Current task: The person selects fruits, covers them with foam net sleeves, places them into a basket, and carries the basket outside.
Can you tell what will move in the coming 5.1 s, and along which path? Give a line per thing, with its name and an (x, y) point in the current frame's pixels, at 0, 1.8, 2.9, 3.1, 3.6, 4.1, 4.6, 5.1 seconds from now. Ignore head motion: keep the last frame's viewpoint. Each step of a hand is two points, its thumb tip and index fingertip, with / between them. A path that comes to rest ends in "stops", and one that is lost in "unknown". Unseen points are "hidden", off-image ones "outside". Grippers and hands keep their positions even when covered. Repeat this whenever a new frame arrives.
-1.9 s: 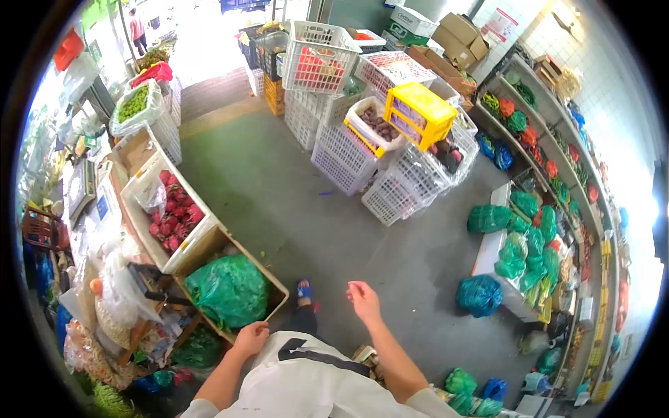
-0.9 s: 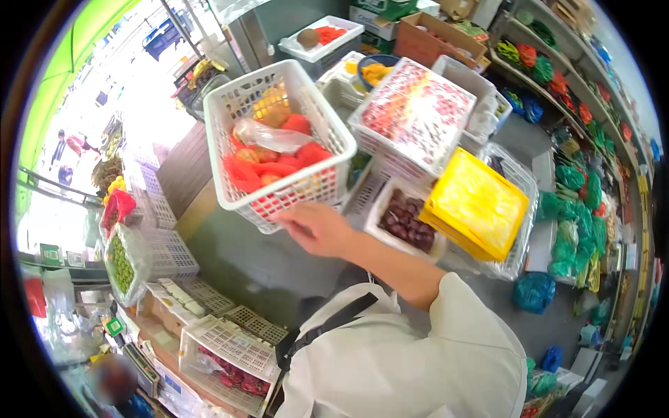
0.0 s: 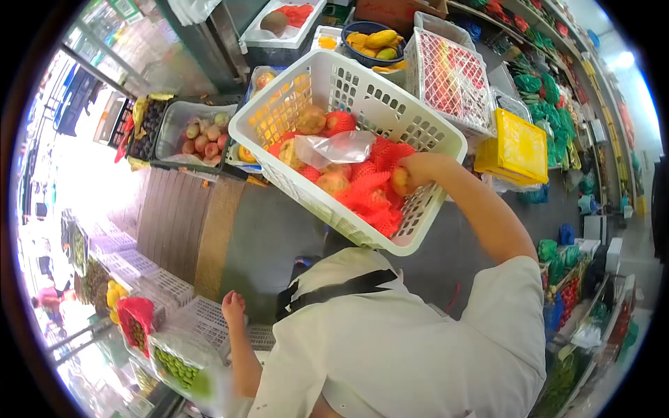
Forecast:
right hand: (411, 191)/(404, 171) (410, 344)/(414, 339) unknown

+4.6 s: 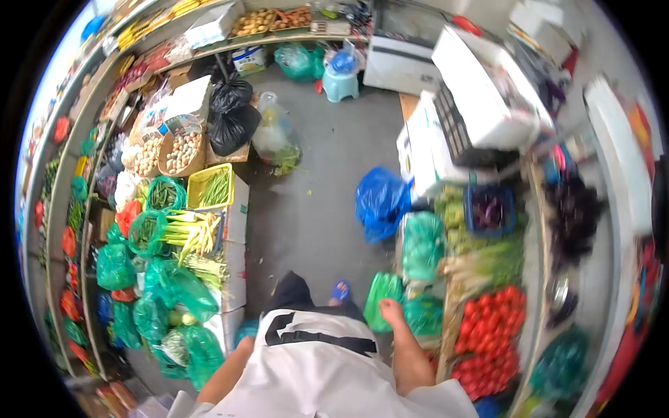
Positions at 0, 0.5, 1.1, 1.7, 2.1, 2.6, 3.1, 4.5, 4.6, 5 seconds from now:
left hand: (262, 335)/(261, 333) (263, 166)/(263, 171) (263, 111)/(261, 117) (230, 54)/(232, 58) (202, 68)/(205, 71) (182, 71)/(184, 75) (128, 106)/(132, 104) (129, 92)/(131, 88) (128, 100)/(130, 96) (117, 142)/(120, 140)
right hand: (380, 301)/(380, 302) (384, 175)/(381, 179) (347, 73)/(346, 76) (284, 37)/(286, 38) (216, 37)/(217, 39) (161, 58)/(162, 60) (128, 76)/(130, 76) (80, 161)/(80, 161) (80, 158)/(79, 158) (74, 157)/(74, 155)

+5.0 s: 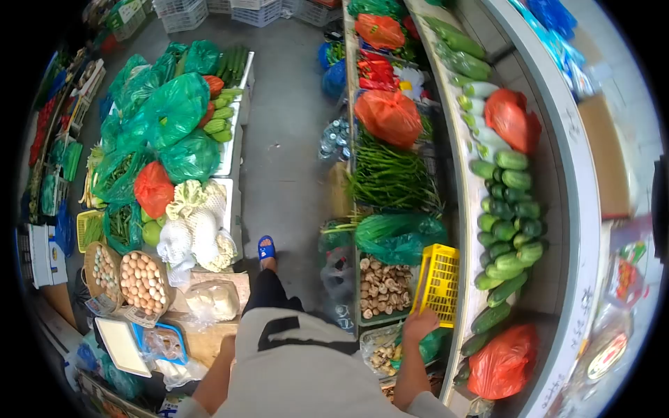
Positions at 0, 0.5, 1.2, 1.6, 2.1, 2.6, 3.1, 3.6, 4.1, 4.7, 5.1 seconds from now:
small yellow plastic basket: (437, 285) (364, 119) (308, 33) outside outside outside (121, 0) outside outside outside outside
left hand: (238, 334)/(239, 338) (214, 199)/(213, 212) (249, 127)/(245, 135) (241, 9)/(244, 15) outside outside outside unknown
right hand: (419, 309)/(422, 314) (352, 172)/(356, 172) (319, 33)/(324, 38) outside/(323, 1) outside outside outside outside outside outside outside

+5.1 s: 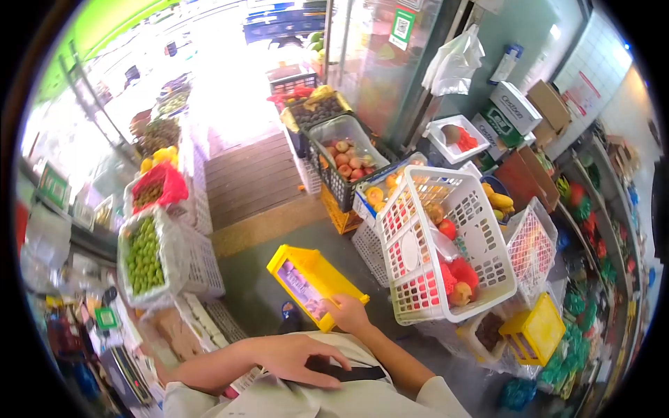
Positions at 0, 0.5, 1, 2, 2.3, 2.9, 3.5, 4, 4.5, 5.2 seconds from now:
small yellow plastic basket: (314, 285) (325, 191) (360, 113) (478, 162) (483, 177) (487, 180) (478, 178) (483, 183) (469, 196) (489, 189)
left hand: (339, 388)/(347, 369) (320, 242)/(331, 232) (342, 146)/(356, 157) (290, 183)/(285, 188) (274, 197)/(269, 203) (303, 193)/(298, 198) (298, 198)/(294, 203) (293, 200)/(288, 204) (327, 179)/(325, 183) (287, 206)/(284, 210)
right hand: (324, 305)/(329, 305) (334, 208)/(336, 212) (370, 138)/(369, 139) (491, 176)/(492, 173) (494, 194)/(494, 188) (486, 193)/(487, 193) (483, 196)/(482, 192) (489, 202)/(489, 201) (487, 218)/(485, 217) (496, 203)/(496, 203)

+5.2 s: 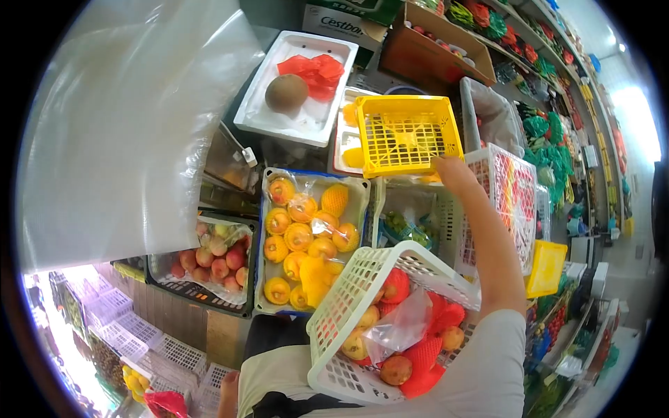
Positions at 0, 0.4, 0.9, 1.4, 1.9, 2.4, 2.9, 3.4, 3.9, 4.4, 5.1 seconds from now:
small yellow plastic basket: (408, 136) (382, 139) stops
reddish-yellow pomegranate: (371, 291) (371, 291) (371, 291) (371, 291) (364, 292) (425, 316) (373, 146) (367, 152) (358, 152) stops
pomegranate in red foam net: (394, 285) (394, 285) (394, 285) (394, 285) (394, 285) (393, 284) (392, 282) (388, 281) (473, 288) (389, 152) (389, 154)
left hand: (237, 373)/(238, 373) (247, 381)/(246, 381) (237, 374)/(239, 375) (235, 324)/(236, 327) (329, 343)/(331, 331) (422, 334)/(452, 301) (385, 163)/(373, 136) (379, 164)/(377, 148) (384, 352)/(374, 299) (370, 354)/(369, 321) (363, 346)/(372, 329)
right hand: (438, 170)/(435, 167) (408, 171)/(403, 168) (377, 186)/(370, 168) (442, 312)/(435, 302) (362, 309)/(368, 276) (419, 294)/(395, 288) (383, 293)/(409, 274) (376, 294)/(406, 275) (474, 330)/(477, 248) (388, 166)/(390, 136) (353, 319)/(368, 306)

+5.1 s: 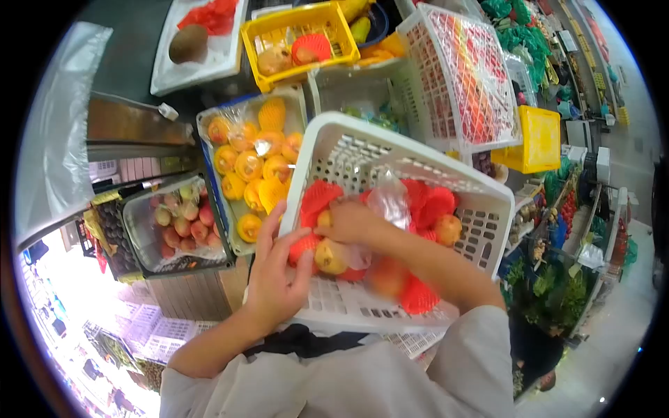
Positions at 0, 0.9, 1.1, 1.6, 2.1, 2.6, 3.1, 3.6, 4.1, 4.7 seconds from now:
pale yellow-pink pomegranate: (327, 219) (298, 93) (298, 107) (279, 164) (264, 22) (268, 33) (275, 33) stops
yellow blemished pomegranate: (330, 256) (330, 256) (330, 256) (330, 256) (330, 256) (330, 256) (340, 176) (355, 62) (303, 27) (366, 21)
left hand: (308, 256)/(308, 232) (316, 257)/(304, 228) (316, 259)/(305, 229) (306, 201)/(247, 124) (274, 34)/(259, 8) (276, 42)/(263, 20) (330, 115)/(347, 69) (358, 90)/(353, 35) (303, 32)/(297, 14) (326, 108)/(333, 91)
right hand: (321, 231)/(337, 213) (314, 73)/(292, 65) (305, 105)/(294, 77) (304, 138)/(283, 140) (374, 276)/(376, 250) (360, 220)/(368, 194) (339, 179)/(353, 176) (371, 225)/(368, 196) (322, 238)/(316, 216) (317, 265)/(298, 229)

